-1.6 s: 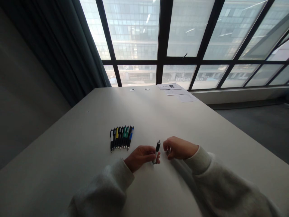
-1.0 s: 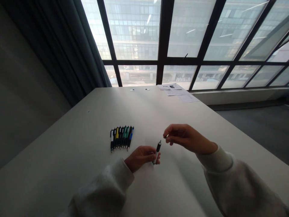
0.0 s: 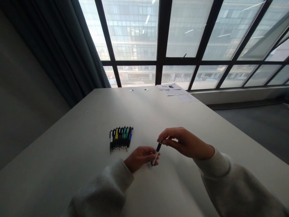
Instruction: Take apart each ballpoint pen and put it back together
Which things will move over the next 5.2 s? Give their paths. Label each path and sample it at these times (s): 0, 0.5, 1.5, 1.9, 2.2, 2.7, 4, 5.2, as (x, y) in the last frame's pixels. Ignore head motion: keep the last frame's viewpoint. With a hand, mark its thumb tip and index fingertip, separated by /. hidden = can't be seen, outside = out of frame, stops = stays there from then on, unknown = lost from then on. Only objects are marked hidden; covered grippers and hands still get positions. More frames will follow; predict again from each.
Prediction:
white pen with black grip: (156, 154) (157, 156) (157, 151) (157, 148) (154, 145) (149, 147) (183, 128) (183, 129)
left hand: (156, 157)/(159, 156) (158, 158)/(157, 160) (157, 156)/(155, 154) (157, 156)/(153, 148) (154, 150)/(150, 145) (148, 143)/(146, 139) (144, 135)/(148, 138) (147, 138)/(149, 144)
right hand: (163, 142)/(159, 142) (160, 144)/(173, 149) (162, 139)/(173, 147) (161, 136)/(173, 146) (161, 140)/(168, 144) (157, 153)/(162, 159) (185, 131)/(186, 133) (182, 131)/(185, 130)

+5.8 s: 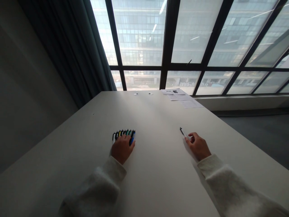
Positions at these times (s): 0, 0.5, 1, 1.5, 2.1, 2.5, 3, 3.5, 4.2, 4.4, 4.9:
blue pen with black grip: (132, 139) (131, 138) (151, 150) (146, 132) (138, 120) (143, 122) (144, 123) (145, 124) (144, 126) (145, 128) (146, 130)
silver cone tip of the blue pen: hidden hidden hidden hidden (118, 121) (121, 124) (121, 124) (123, 126) (122, 128) (122, 129) (123, 131)
left hand: (134, 141)/(131, 141) (131, 141)/(130, 144) (149, 150)/(148, 152) (137, 138)/(135, 129) (114, 122)/(112, 119) (118, 125)/(118, 124) (117, 125)/(119, 125) (118, 126)/(121, 130) (115, 124)/(120, 135) (115, 124)/(119, 139) (116, 125)/(118, 143)
right hand: (186, 138)/(188, 137) (188, 137)/(190, 136) (173, 144)/(172, 139) (177, 133)/(174, 129) (177, 126)/(178, 123) (180, 124)/(179, 125) (180, 125)/(179, 127) (181, 123)/(178, 132) (182, 123)/(181, 140) (182, 123)/(182, 142) (183, 123)/(184, 145)

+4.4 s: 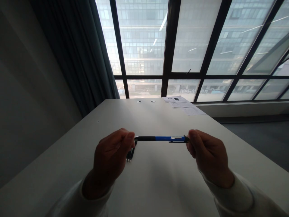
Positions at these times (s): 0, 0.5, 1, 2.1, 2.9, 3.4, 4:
blue pen with black grip: (161, 139) (162, 140) (163, 140) (164, 136) (162, 134) (161, 133) (149, 149)
silver cone tip of the blue pen: (136, 139) (137, 140) (138, 141) (141, 136) (140, 135) (146, 131) (152, 128)
left hand: (131, 134)/(133, 148) (132, 135)/(133, 152) (133, 135)/(134, 154) (139, 137)/(140, 139) (139, 137)/(139, 136) (138, 137)/(137, 137) (152, 143)/(154, 143)
right hand: (190, 133)/(191, 151) (190, 133)/(192, 154) (192, 132)/(193, 153) (193, 131)/(191, 143) (190, 132)/(187, 134) (187, 133)/(185, 133) (158, 161)/(159, 167)

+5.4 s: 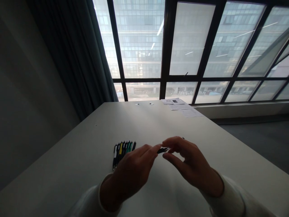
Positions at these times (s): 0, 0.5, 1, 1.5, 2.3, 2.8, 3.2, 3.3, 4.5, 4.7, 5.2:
silver cone tip of the blue pen: (167, 149) (165, 151) (163, 153) (162, 152) (166, 151) (168, 164) (169, 173) stops
small metal pen spring: hidden hidden hidden hidden (155, 152) (157, 153) (158, 155) (159, 155) (177, 167) hidden hidden
left hand: (156, 156)/(163, 148) (159, 157)/(161, 149) (159, 158)/(161, 154) (159, 158)/(159, 155) (153, 154)/(154, 156) (153, 155)/(153, 158) (154, 156)/(154, 161) (156, 157)/(155, 162) (155, 158)/(153, 163) stops
right hand: (166, 154)/(164, 149) (165, 156)/(165, 153) (163, 157)/(160, 151) (164, 158)/(160, 150) (169, 155)/(167, 155) (173, 172)/(169, 174) (168, 173)/(166, 167) (165, 170)/(165, 165) (180, 166)/(178, 168) (180, 172)/(176, 176) (175, 176)/(172, 172)

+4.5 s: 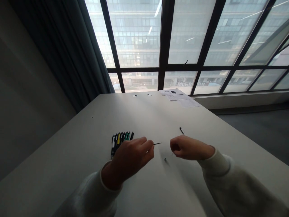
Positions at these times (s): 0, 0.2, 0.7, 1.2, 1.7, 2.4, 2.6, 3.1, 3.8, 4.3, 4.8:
small metal pen spring: (173, 154) hidden hidden hidden hidden (173, 162) (172, 161) hidden hidden (169, 162) (169, 162)
right hand: (176, 153)/(174, 155) (176, 158)/(172, 162) (171, 162)/(169, 159) (174, 161)/(170, 157) (173, 168)/(174, 160) (176, 164)/(172, 156) (177, 168)/(172, 159) (176, 167)/(171, 162) (173, 164)/(169, 162) (165, 156)/(164, 149) (169, 146)/(171, 148)

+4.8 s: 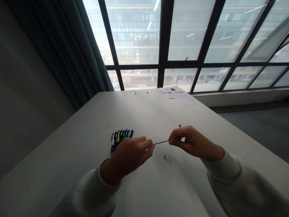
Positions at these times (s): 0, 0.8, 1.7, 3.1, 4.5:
thin ink refill: (161, 142) (171, 144) hidden (159, 164) (160, 167)
left hand: (152, 146)/(148, 150) (154, 150)/(149, 152) (152, 149)/(146, 152) (152, 149)/(147, 151) (150, 182)/(156, 178)
right hand: (169, 143)/(171, 146) (174, 150)/(172, 150) (159, 167)/(158, 166) (162, 171)/(162, 176) (166, 181)/(170, 188)

